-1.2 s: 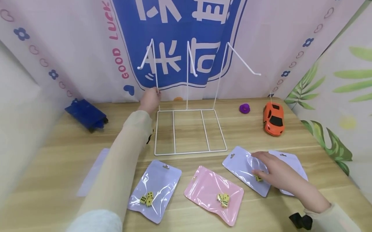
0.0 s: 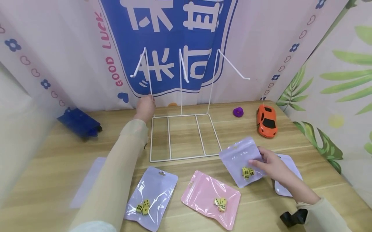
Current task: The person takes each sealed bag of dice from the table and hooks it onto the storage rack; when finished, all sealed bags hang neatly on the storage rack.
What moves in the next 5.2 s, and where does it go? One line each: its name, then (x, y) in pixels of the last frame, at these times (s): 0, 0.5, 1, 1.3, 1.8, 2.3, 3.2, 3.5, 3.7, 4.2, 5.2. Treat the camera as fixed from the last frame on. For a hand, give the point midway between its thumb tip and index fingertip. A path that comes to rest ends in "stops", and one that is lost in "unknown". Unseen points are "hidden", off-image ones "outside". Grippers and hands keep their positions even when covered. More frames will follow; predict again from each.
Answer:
purple bag of yellow dice: (242, 162) (221, 119) (188, 105) (186, 102) (183, 83) (182, 76) (180, 72) stops
purple bag of orange dice: (289, 171) (289, 171) (289, 171) (289, 171) (289, 171) (289, 171) (289, 171) (289, 171) (289, 171) (281, 173) (253, 154)
right hand: (243, 157) (223, 115) (194, 100) (191, 99) (188, 84) (187, 77) (262, 140) (283, 163) (287, 169) (286, 172) (261, 152)

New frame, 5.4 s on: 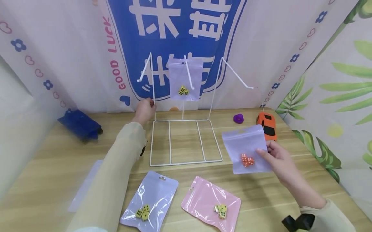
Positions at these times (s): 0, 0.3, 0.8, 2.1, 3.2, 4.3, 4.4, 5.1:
purple bag of orange dice: (246, 150) (225, 137) (198, 114) (188, 91) (187, 85) stops
right hand: (252, 149) (232, 135) (207, 112) (194, 94) (199, 94) (209, 194) (210, 194) (209, 190)

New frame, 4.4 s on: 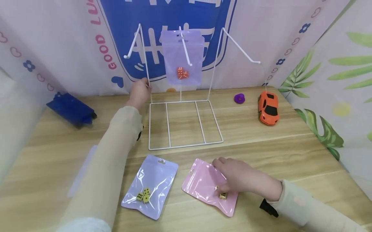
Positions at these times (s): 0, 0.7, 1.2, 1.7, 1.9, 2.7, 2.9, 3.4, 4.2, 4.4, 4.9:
pink bag of yellow dice: (210, 186) (209, 183) (209, 167) (240, 123) (254, 102) (251, 89) (244, 84) (235, 72) (227, 60) (226, 60) (223, 57)
right hand: (209, 179) (209, 175) (210, 161) (240, 120) (255, 98) (250, 86) (245, 81) (236, 71) (230, 62) (229, 61) (229, 84)

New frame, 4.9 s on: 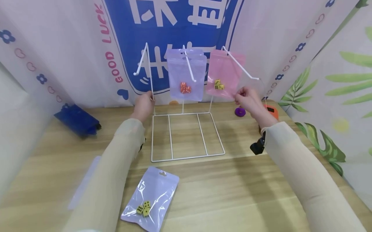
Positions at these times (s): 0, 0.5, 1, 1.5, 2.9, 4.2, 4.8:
purple bag of yellow dice: (150, 198) (150, 198) (150, 198) (153, 198) (256, 98) (228, 76) (224, 74)
right hand: (229, 96) (192, 147) (161, 183) (166, 179) (267, 82) (237, 64) (237, 69)

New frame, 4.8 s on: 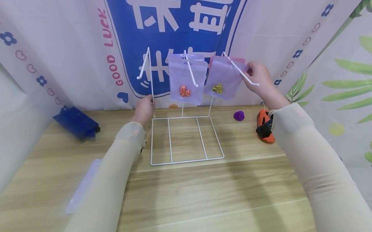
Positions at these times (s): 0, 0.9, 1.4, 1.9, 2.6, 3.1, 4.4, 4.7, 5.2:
purple bag of yellow dice: (84, 186) (84, 186) (84, 186) (84, 186) (88, 200) (108, 186) (198, 115) (196, 116) (195, 105)
left hand: (149, 103) (149, 103) (149, 104) (126, 127) (91, 183) (100, 164) (176, 109) (176, 109) (174, 100)
right hand: (237, 74) (210, 112) (205, 107) stops

